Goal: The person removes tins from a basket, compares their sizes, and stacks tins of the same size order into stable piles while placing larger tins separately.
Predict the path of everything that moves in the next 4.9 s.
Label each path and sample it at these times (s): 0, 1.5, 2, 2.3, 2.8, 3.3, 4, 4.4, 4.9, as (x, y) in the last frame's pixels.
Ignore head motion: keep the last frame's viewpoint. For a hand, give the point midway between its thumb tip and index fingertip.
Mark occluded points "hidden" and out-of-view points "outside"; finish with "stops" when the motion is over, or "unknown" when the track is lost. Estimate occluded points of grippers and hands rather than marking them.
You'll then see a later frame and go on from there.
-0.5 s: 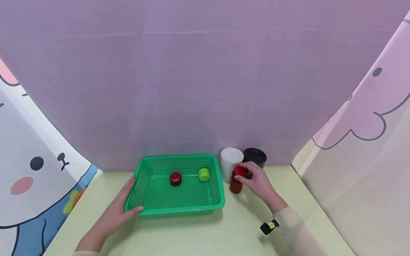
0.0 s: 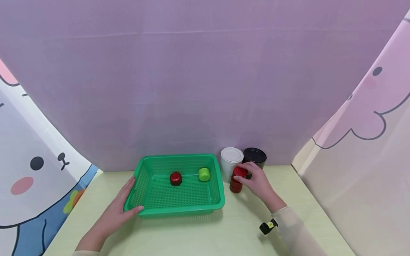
right hand: (235, 172) (234, 173) (235, 171) (235, 170) (218, 173) (201, 177) (198, 175) stops

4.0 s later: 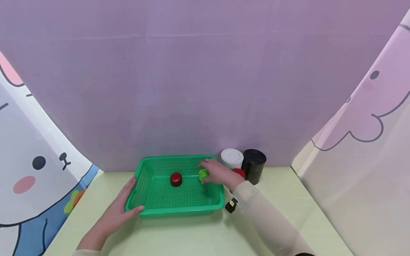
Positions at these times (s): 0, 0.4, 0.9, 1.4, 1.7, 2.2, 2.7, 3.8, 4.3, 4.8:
small lime green tin: (204, 175) (203, 175) (204, 175) (204, 175) (204, 175) (204, 176) (201, 176) (198, 169) (200, 172) (208, 172)

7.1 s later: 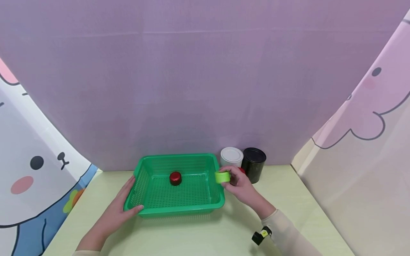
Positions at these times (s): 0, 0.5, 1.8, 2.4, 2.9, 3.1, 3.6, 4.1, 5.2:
small lime green tin: (222, 177) (224, 175) (235, 169) (239, 168) stops
right hand: (220, 179) (223, 180) (235, 173) (239, 172) stops

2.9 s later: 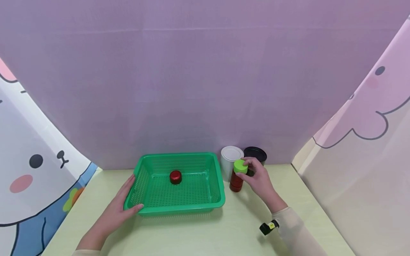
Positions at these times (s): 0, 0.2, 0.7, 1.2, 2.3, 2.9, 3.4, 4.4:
right hand: (240, 170) (241, 170) (240, 171) (240, 171) (239, 171) (239, 171) (239, 170) (229, 167)

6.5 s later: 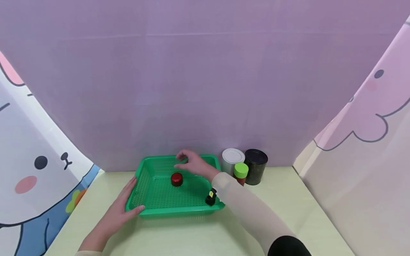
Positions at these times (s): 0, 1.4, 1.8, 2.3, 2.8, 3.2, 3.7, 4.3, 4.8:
small red tin: (177, 179) (177, 179) (178, 179) (179, 181) (178, 179) (176, 173) (176, 169) (176, 167) (181, 171)
right hand: (173, 163) (173, 178) (174, 179) (175, 183) (173, 181) (172, 176) (171, 171) (172, 168) (176, 172)

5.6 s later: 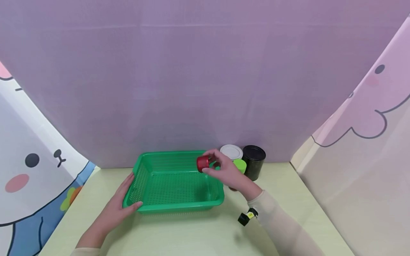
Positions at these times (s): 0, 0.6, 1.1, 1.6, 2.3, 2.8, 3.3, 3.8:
small red tin: (203, 164) (214, 162) (225, 160) (235, 160) (241, 158) stops
right hand: (201, 163) (212, 161) (221, 158) (230, 158) (238, 158) stops

